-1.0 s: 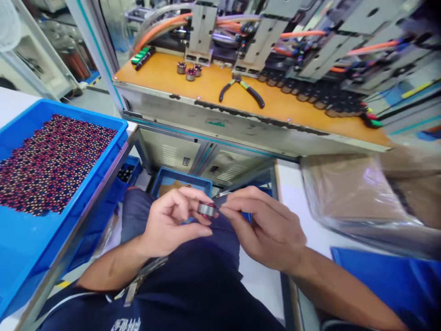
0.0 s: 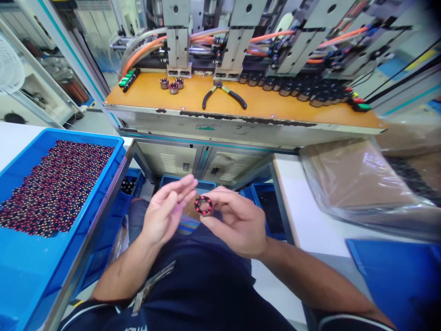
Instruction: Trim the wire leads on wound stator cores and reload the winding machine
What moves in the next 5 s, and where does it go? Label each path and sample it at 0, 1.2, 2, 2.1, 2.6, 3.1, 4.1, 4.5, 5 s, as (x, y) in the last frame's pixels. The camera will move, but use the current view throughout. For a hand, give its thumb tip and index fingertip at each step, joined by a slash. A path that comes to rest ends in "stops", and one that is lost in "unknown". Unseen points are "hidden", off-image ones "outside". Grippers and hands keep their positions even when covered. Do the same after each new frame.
wound stator core: (203, 205) (201, 207) (191, 211) (185, 207) (168, 196) (168, 194) (179, 201) (180, 203) (181, 206)
green and black wire cutters: (220, 90) (220, 90) (220, 90) (220, 90) (214, 88) (227, 177) (208, 229) (208, 224) (218, 226)
left hand: (178, 192)/(184, 184) (204, 218)/(208, 207) (190, 225)/(199, 219) (185, 220)/(192, 212) (170, 206)/(174, 198) (169, 204)/(173, 196) (181, 211)/(186, 204) (181, 213)/(186, 207) (184, 218)/(163, 195)
right hand: (202, 215)/(203, 201) (217, 213)/(217, 218) (210, 198)/(218, 215) (218, 137)/(223, 147) (196, 112)/(212, 99) (226, 190)/(217, 171) (218, 258)/(202, 219) (216, 251)/(199, 215) (231, 260)/(208, 218)

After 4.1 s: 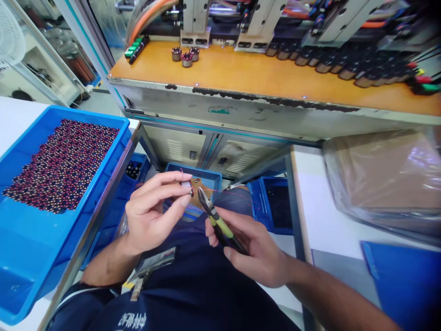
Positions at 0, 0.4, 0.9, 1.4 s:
green and black wire cutters: (216, 219) (215, 214) (227, 217) (216, 215)
left hand: (187, 198)/(194, 191) (187, 200)/(194, 194) (190, 206)/(169, 179) (189, 207)/(173, 177)
right hand: (224, 249)/(211, 208) (222, 242)/(207, 204) (238, 252)/(218, 208) (231, 252)/(211, 207)

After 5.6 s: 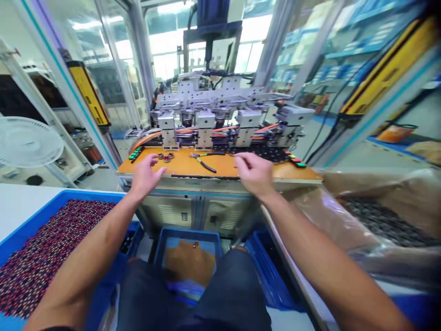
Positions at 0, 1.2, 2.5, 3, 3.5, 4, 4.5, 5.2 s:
wound stator core: (167, 159) (167, 257) (175, 257) (179, 263) (180, 270) (182, 276) (182, 275) (180, 279)
left hand: (167, 169)/(159, 158) (172, 268)/(158, 241) (174, 268)/(174, 249) (181, 275)/(180, 248) (182, 282)/(184, 261) (185, 291)/(187, 266) (185, 291)/(185, 268) (184, 306)/(184, 274)
right hand: (226, 159)/(229, 155) (191, 277)/(190, 290) (188, 260)/(194, 268) (189, 254)/(196, 263) (193, 269)/(200, 268) (181, 253)/(187, 260) (186, 271)/(188, 275) (190, 278)/(193, 288)

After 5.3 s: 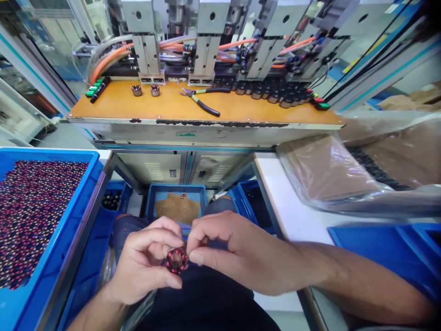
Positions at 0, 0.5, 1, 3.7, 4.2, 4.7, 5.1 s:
wound stator core: (176, 260) (173, 264) (176, 259) (180, 260) (157, 244) (169, 255) (161, 239)
left hand: (183, 292)/(181, 246) (171, 301)/(183, 256) (179, 290)/(185, 253) (151, 276)/(172, 242) (158, 293)/(145, 255) (152, 261)/(178, 251) (166, 261)/(150, 242)
right hand: (188, 255)/(191, 268) (201, 262)/(194, 249) (194, 264)/(191, 258) (201, 256)/(197, 254) unknown

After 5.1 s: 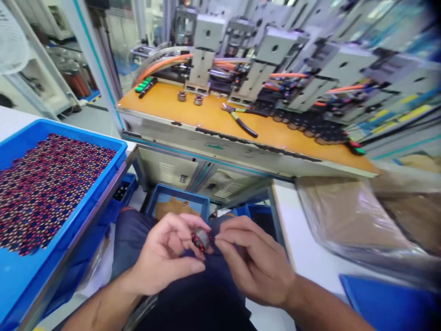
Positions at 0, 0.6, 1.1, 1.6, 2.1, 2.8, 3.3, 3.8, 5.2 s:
green and black wire cutters: (236, 115) (236, 115) (236, 115) (236, 115) (236, 115) (236, 115) (236, 119) (238, 235) (214, 258)
wound stator core: (201, 241) (205, 234) (214, 230) (208, 228) (205, 232) (180, 215) (160, 218) (171, 215) (180, 223)
left hand: (205, 265)/(190, 242) (205, 250)/(200, 237) (195, 246)/(182, 204) (206, 240)/(215, 221) (203, 243)/(212, 231) (177, 228)/(187, 224) (159, 229)/(164, 223) (168, 226)/(173, 217) (175, 235)/(185, 230)
right hand: (225, 238)/(218, 243) (210, 247)/(220, 259) (215, 232)/(217, 224) (216, 250)/(219, 231) (218, 228)/(223, 248) (235, 156)/(235, 159) (233, 129)/(241, 123) (238, 247)/(230, 217) (225, 297)/(197, 256)

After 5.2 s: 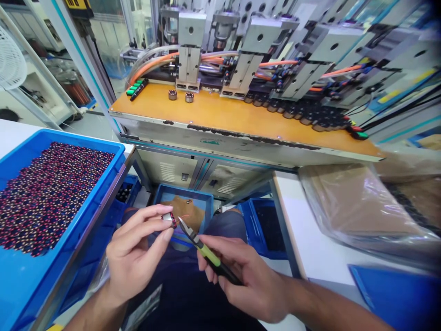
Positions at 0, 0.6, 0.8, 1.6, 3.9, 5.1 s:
green and black wire cutters: (205, 251) (214, 243) (212, 250) (203, 252) hidden (231, 89)
wound stator core: (172, 95) (172, 95) (172, 95) (172, 95) (172, 95) (164, 223)
left hand: (167, 231)/(173, 225) (166, 236)/(155, 227) (168, 239)/(148, 227) (167, 243)/(152, 228) (40, 232)/(34, 220) (165, 234)/(144, 200)
right hand: (217, 288)/(188, 250) (226, 278)/(204, 231) (236, 288)/(214, 237) (224, 287)/(201, 241) unknown

